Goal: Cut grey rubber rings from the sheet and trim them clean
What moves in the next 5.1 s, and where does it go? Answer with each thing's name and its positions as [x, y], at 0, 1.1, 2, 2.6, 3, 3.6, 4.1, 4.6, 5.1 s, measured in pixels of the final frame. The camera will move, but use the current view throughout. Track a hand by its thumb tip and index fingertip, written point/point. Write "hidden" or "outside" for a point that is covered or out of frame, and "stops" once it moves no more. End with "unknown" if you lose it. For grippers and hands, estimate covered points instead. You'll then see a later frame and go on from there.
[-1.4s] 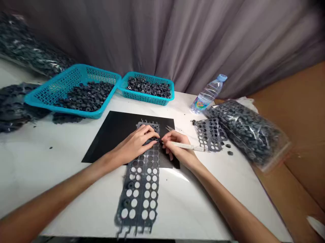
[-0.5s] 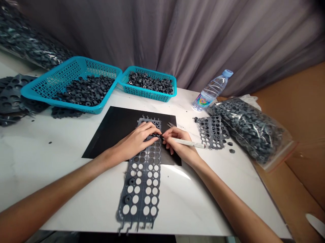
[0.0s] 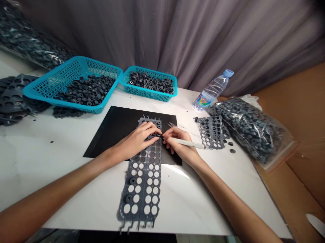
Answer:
white craft knife: [185, 142] [184, 146] [188, 144] [188, 145] [189, 147] [190, 152] [190, 149] [187, 149] [185, 150]
grey rubber ring: [160, 136] [159, 137] [161, 141] [162, 141] [162, 139] [161, 143] [160, 138] [148, 122] [90, 97]
left hand: [158, 138]/[162, 136] [157, 132]/[161, 135] [161, 137]/[170, 138] [160, 138]/[171, 139] [161, 138]/[169, 137] [163, 141]/[166, 144] [159, 135]/[164, 142] [148, 119]/[150, 122] [100, 94]/[100, 94]
right hand: [166, 138]/[165, 137] [164, 140]/[165, 141] [168, 134]/[168, 135] [167, 134]/[167, 136] [167, 131]/[165, 136] [167, 134]/[168, 140] [169, 132]/[170, 138] [168, 133]/[170, 139] [166, 134]/[168, 139]

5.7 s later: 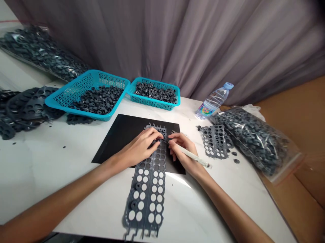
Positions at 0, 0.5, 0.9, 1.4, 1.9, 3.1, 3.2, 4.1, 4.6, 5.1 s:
grey rubber ring: [159, 140] [159, 140] [159, 140] [159, 140] [159, 140] [159, 140] [159, 140] [159, 140] [158, 137] [157, 133]
left hand: [159, 142]/[164, 140] [159, 143]/[163, 141] [158, 142]/[163, 141] [157, 142]/[163, 140] [157, 144]/[163, 146] [157, 142]/[164, 141] [158, 142]/[164, 142] [159, 143]/[164, 142] [156, 145]/[161, 146] [158, 129]/[158, 131]
right hand: [170, 141]/[169, 139] [166, 143]/[168, 144] [166, 145]/[166, 145] [166, 145]/[166, 145] [165, 146]/[165, 148] [165, 145]/[166, 147] [165, 145]/[166, 147] [163, 145]/[166, 147] [164, 147]/[166, 150] [166, 147]/[166, 148]

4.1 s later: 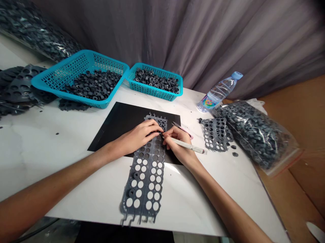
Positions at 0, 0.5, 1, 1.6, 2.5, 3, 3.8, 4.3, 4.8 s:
grey rubber ring: [160, 134] [159, 128] [157, 122] [164, 139] [89, 72] hidden hidden hidden hidden
left hand: [158, 133]/[164, 132] [156, 135]/[160, 137] [158, 118]/[159, 120] [166, 134]/[173, 137] [99, 74]/[96, 64] [160, 138]/[166, 126] [156, 146]/[165, 130] [161, 133]/[167, 132] [161, 134]/[167, 131]
right hand: [163, 135]/[165, 137] [164, 137]/[165, 140] [166, 137]/[166, 138] [167, 131]/[168, 135] [167, 132]/[167, 135] [173, 131]/[172, 131] [171, 135]/[169, 135] stops

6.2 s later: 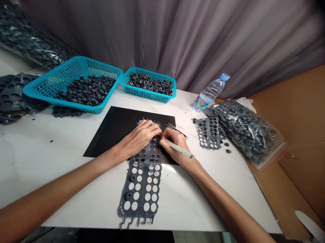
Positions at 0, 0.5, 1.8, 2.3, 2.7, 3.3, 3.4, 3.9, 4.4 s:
white craft knife: [177, 148] [184, 142] [181, 146] [178, 141] [178, 141] [177, 141] [177, 141] [176, 144] [176, 146]
left hand: [156, 131]/[161, 136] [156, 129]/[159, 129] [146, 122]/[150, 120] [152, 135]/[158, 133] [152, 136]/[157, 133] [152, 136]/[158, 132] [152, 136]/[158, 131] [152, 133]/[157, 134] [149, 132]/[158, 134]
right hand: [162, 139]/[163, 141] [169, 132]/[167, 133] [163, 136]/[162, 137] [161, 136]/[160, 136] [161, 135]/[160, 135] [160, 135]/[159, 136] [160, 135]/[159, 136] [159, 136]/[159, 139] [159, 137]/[160, 140]

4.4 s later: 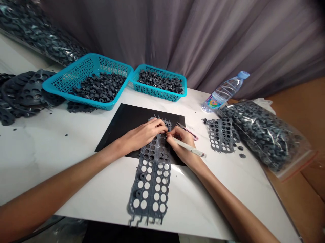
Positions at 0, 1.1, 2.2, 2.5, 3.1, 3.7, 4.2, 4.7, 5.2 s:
white craft knife: [186, 146] [189, 143] [187, 145] [190, 143] [194, 142] [193, 143] [190, 144] [191, 144] [194, 142]
grey rubber ring: [166, 132] [166, 132] [162, 123] [158, 119] [166, 131] [166, 132] [104, 73] [108, 89] hidden
left hand: [158, 130]/[167, 133] [162, 131]/[167, 131] [163, 121]/[162, 125] [158, 118]/[160, 119] [165, 127]/[170, 131] [163, 131]/[171, 134] [102, 68]/[107, 70] [111, 86]/[109, 85] [110, 88]/[105, 77]
right hand: [168, 135]/[169, 139] [170, 134]/[170, 136] [169, 136]/[171, 138] [171, 134]/[171, 135] [174, 126]/[176, 134] [170, 131]/[174, 136] [170, 131]/[174, 136] [171, 130]/[176, 135] [174, 127]/[173, 134]

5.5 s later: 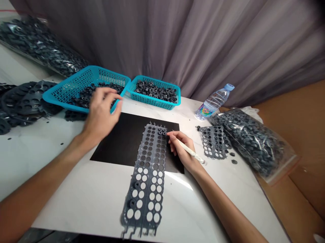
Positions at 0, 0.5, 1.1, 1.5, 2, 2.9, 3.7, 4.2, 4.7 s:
grey rubber ring: [160, 133] [160, 133] [160, 133] [160, 133] [160, 133] [163, 140] [162, 139] [148, 118] [103, 95]
left hand: [123, 104]/[124, 99] [160, 151]/[162, 133] [163, 144]/[161, 140] [162, 140]/[166, 139] [161, 140]/[166, 138] [162, 141]/[165, 144] [161, 136]/[165, 136] [146, 114]/[151, 117] [108, 96]/[106, 91]
right hand: [171, 134]/[168, 134] [172, 134]/[172, 135] [170, 143]/[170, 143] [169, 143]/[169, 142] [169, 142]/[169, 142] [168, 144]/[169, 144] [169, 140]/[170, 141] [168, 138]/[169, 140] [166, 140]/[171, 144]

